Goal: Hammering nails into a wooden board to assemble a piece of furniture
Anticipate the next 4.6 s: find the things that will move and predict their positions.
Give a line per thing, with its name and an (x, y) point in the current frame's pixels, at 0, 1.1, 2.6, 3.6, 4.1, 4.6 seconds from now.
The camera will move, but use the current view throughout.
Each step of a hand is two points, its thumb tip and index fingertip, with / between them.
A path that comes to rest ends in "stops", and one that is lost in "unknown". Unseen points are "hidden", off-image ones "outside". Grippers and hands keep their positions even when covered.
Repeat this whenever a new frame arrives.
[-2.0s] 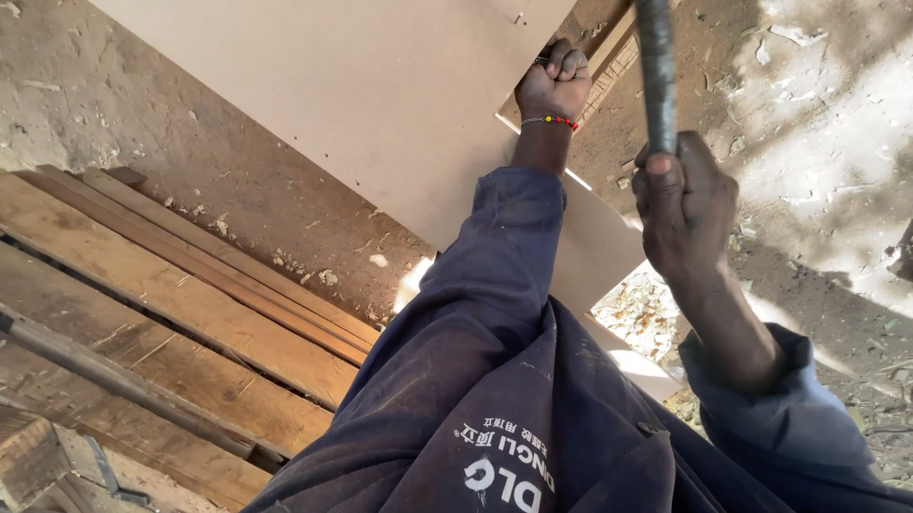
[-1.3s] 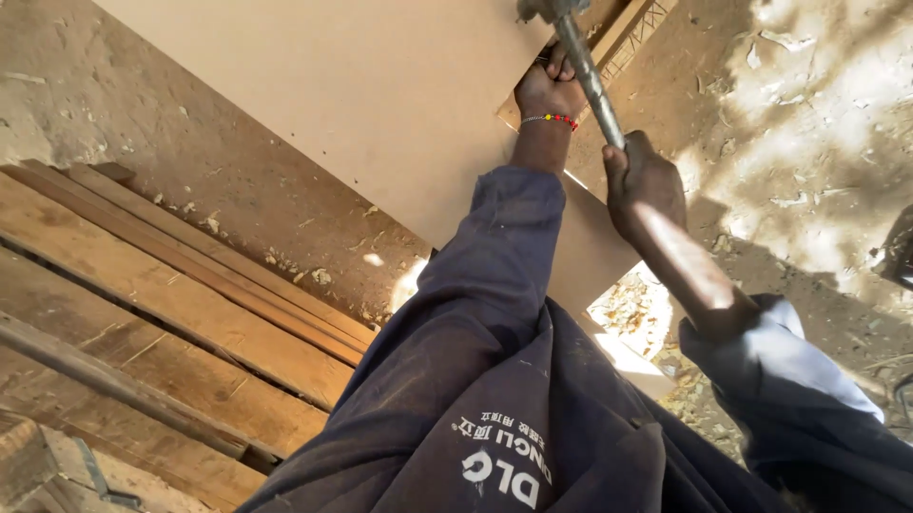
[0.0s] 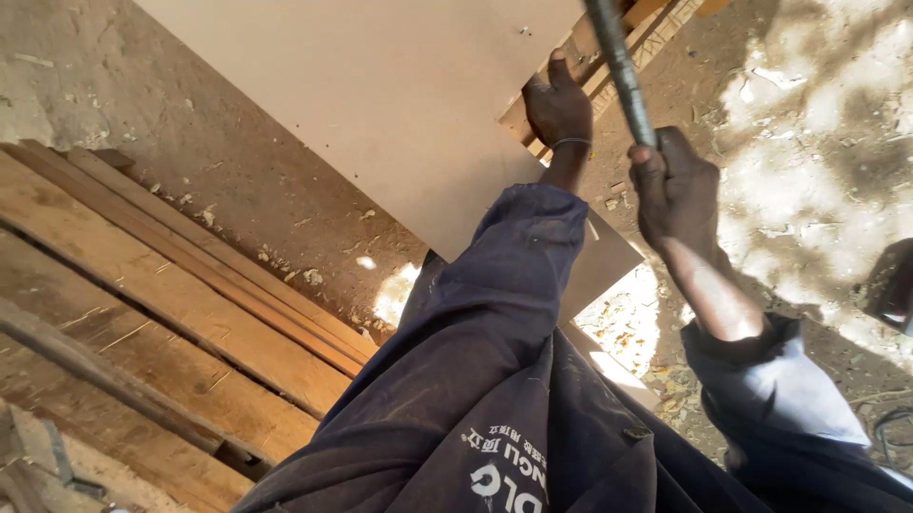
metal claw hammer: (622, 71) (588, 82) (588, 73) (579, 73) (569, 72) (580, 81)
left hand: (552, 57)/(547, 78) (558, 63)/(546, 74) (554, 62)/(535, 65) (547, 74)/(529, 63) (549, 76)/(527, 64) (542, 72)/(530, 65)
right hand: (639, 154)/(639, 165) (630, 144)/(637, 155) (614, 153)/(623, 155) (612, 134)/(625, 149) (602, 129)/(620, 142) (608, 137)/(615, 144)

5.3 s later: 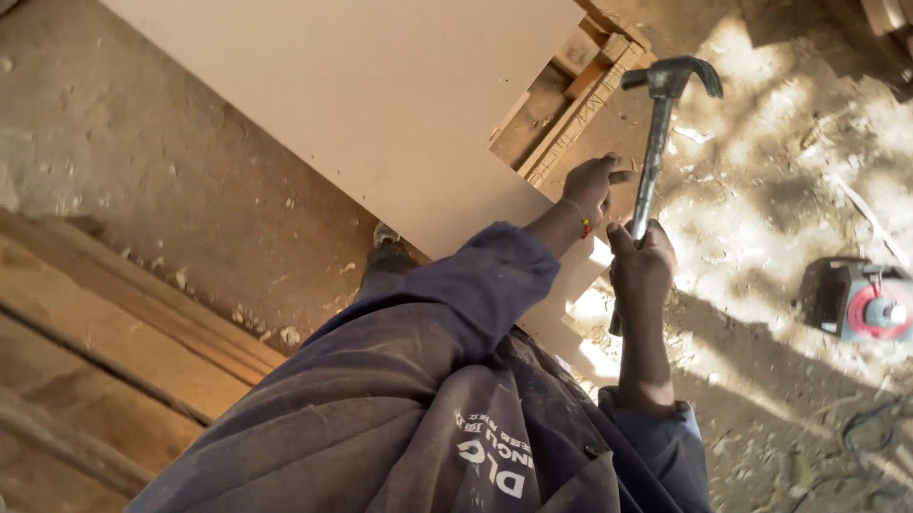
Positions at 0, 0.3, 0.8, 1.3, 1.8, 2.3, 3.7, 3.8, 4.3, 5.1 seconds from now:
metal claw hammer: (653, 160) (556, 195) (406, 161) (364, 113) (364, 43) (377, 23) (399, 11) (391, 12) (381, 6) outside
bunch of nails: hidden (519, 232) (354, 219) (355, 164) (356, 125) (297, 97) hidden hidden hidden hidden
steel nail: hidden hidden hidden hidden hidden (374, 109) outside outside outside outside
left hand: (611, 163)/(617, 163) (541, 173)/(566, 189) (375, 180)/(399, 173) (353, 115)/(377, 101) (362, 74)/(383, 70) (330, 61)/(351, 68) outside outside outside outside
right hand: (616, 231)/(620, 245) (507, 250)/(515, 255) (367, 222)/(377, 223) (327, 183)/(343, 185) (321, 120)/(332, 124) (316, 77)/(326, 83) (353, 66)/(374, 107) (347, 61)/(368, 104) (342, 58)/(359, 96) (324, 16)/(350, 67)

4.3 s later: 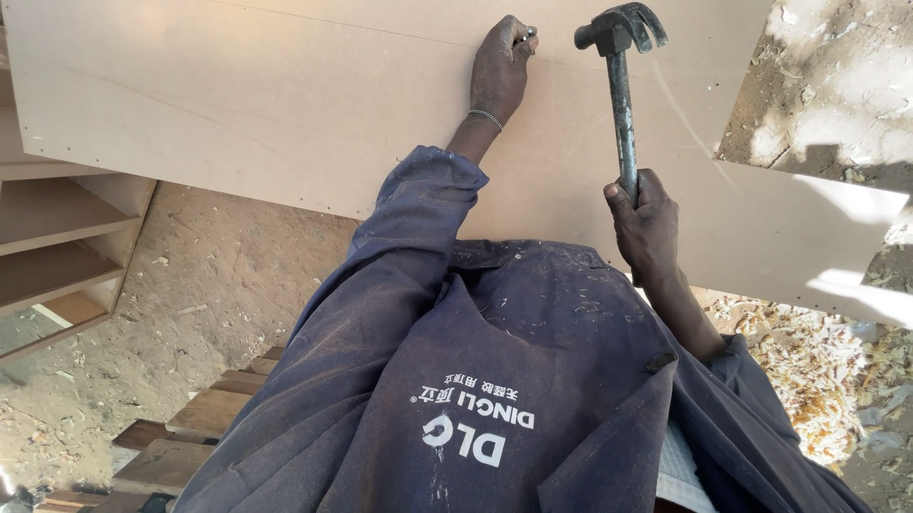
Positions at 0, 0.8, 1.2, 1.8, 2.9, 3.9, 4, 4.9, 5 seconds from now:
metal claw hammer: (623, 114) (592, 92) (593, 99) (615, 66) (658, 92) (573, 112) (570, 106) (588, 91) (584, 82)
bunch of nails: hidden hidden hidden hidden (476, 49) (450, 238) (450, 251) (443, 216) (450, 214)
steel nail: (526, 36) (537, 44) (535, 50) (535, 59) stops
left hand: (529, 40)/(527, 48) (535, 46)/(530, 50) (535, 46)/(532, 49) (496, 46)/(496, 20) (481, 50)/(478, 29) (446, 211)/(453, 221) (447, 219)/(453, 232) (437, 200)/(435, 199) (447, 191)/(441, 184)
right hand: (608, 180)/(619, 200) (603, 161)/(612, 183) (605, 157)/(615, 183) (617, 141)/(616, 162) (613, 168)/(616, 170) (595, 163)/(607, 175) (596, 154)/(607, 171) (611, 149)/(621, 155) (606, 139)/(620, 146)

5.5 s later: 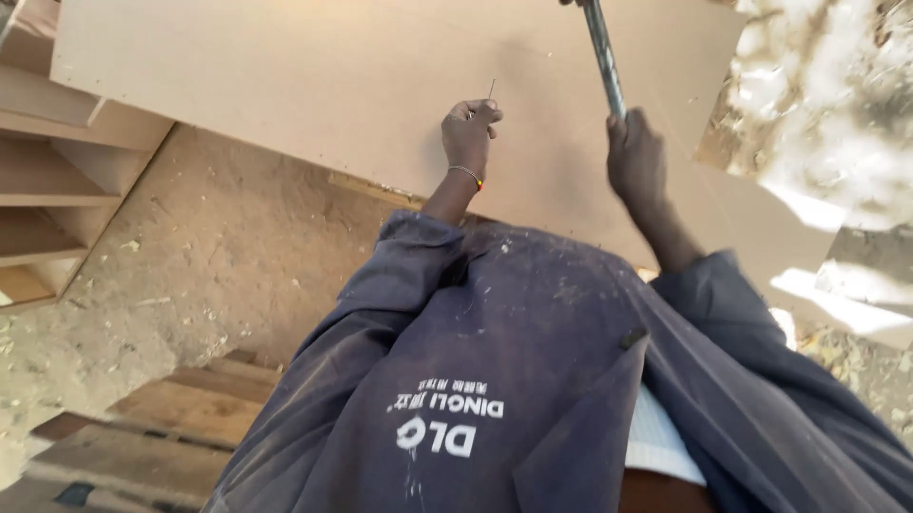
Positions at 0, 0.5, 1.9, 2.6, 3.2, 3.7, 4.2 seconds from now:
metal claw hammer: (605, 60) (595, 110) (735, 204) outside (771, 197) (651, 136) (529, 97)
steel nail: (492, 90) (545, 63) (680, 110) (700, 111) (700, 111) (700, 111) hidden
steel nail: hidden hidden hidden hidden hidden (622, 203) (411, 14)
left hand: (498, 114)/(497, 119) (515, 74)/(526, 71) (653, 107)/(653, 109) (656, 111)/(662, 110) (679, 192)/(679, 182) (610, 211)/(609, 215) (430, 33)/(424, 39)
right hand: (615, 131)/(621, 146) (600, 160)/(603, 185) (709, 252)/(681, 273) (863, 192)/(821, 193) (738, 236)/(715, 256) (625, 205)/(628, 210) (502, 165)/(501, 174)

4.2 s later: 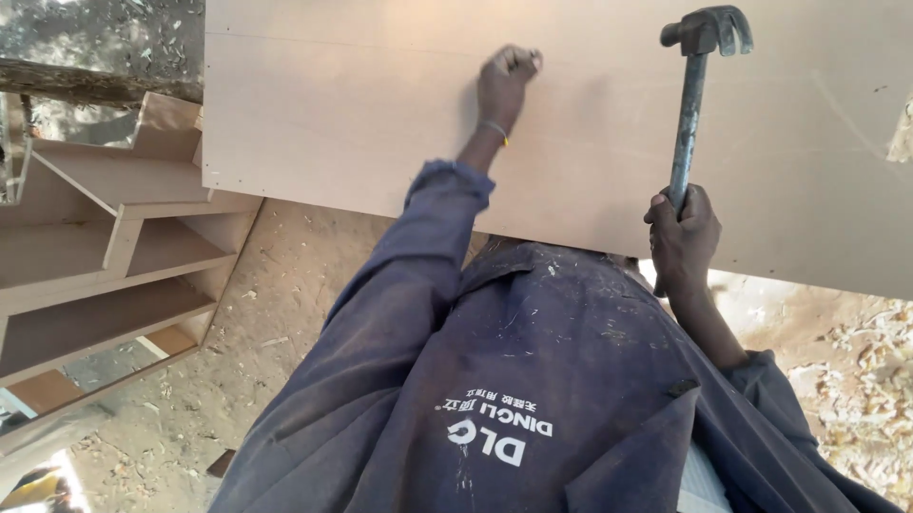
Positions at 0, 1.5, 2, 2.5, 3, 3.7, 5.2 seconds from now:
metal claw hammer: (689, 121) (555, 86) (546, 81) (550, 72) (562, 66) (563, 66) (536, 74)
bunch of nails: hidden hidden hidden hidden (458, 142) (473, 190) (359, 158)
steel nail: (534, 57) (510, 38) (512, 46) (512, 49) (652, 58) stops
left hand: (540, 64)/(534, 72) (516, 46)/(512, 53) (520, 48)/(507, 56) (512, 49)/(515, 51) (451, 107)/(459, 99) (469, 158)/(477, 157) (361, 122)/(379, 119)
right hand: (661, 200)/(661, 210) (552, 155)/(565, 176) (552, 136)/(565, 164) (555, 129)/(568, 157) (561, 120)/(572, 139) (581, 130)/(593, 135) (522, 134)/(527, 155)

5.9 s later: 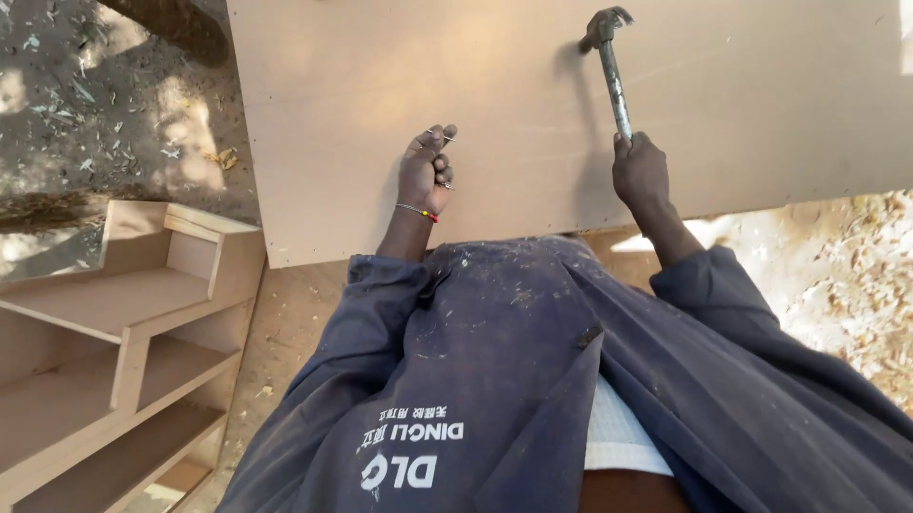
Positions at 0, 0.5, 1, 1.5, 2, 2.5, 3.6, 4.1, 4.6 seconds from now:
metal claw hammer: (615, 88) (616, 96) (619, 107) (608, 105) (608, 103) (518, 65) (501, 88) (499, 80) (510, 62)
bunch of nails: (442, 171) hidden hidden hidden hidden hidden (410, 135) (420, 169) (433, 167)
steel nail: (444, 137) (440, 54) (450, 54) (450, 53) (450, 53) (454, 58) (452, 70) stops
left hand: (441, 130)/(441, 126) (442, 52)/(440, 53) (454, 58)/(458, 60) (453, 59)/(457, 60) (453, 60)/(457, 62) (456, 65)/(455, 73) (404, 114)/(405, 100) (399, 136)/(410, 129) (415, 133)/(428, 132)
right hand: (627, 132)/(630, 148) (623, 139)/(627, 159) (622, 139)/(620, 163) (606, 141)/(605, 162) (609, 139)/(605, 162) (531, 122)/(543, 146) (533, 131)/(545, 150) (531, 114)/(538, 134) (535, 104)/(542, 130)

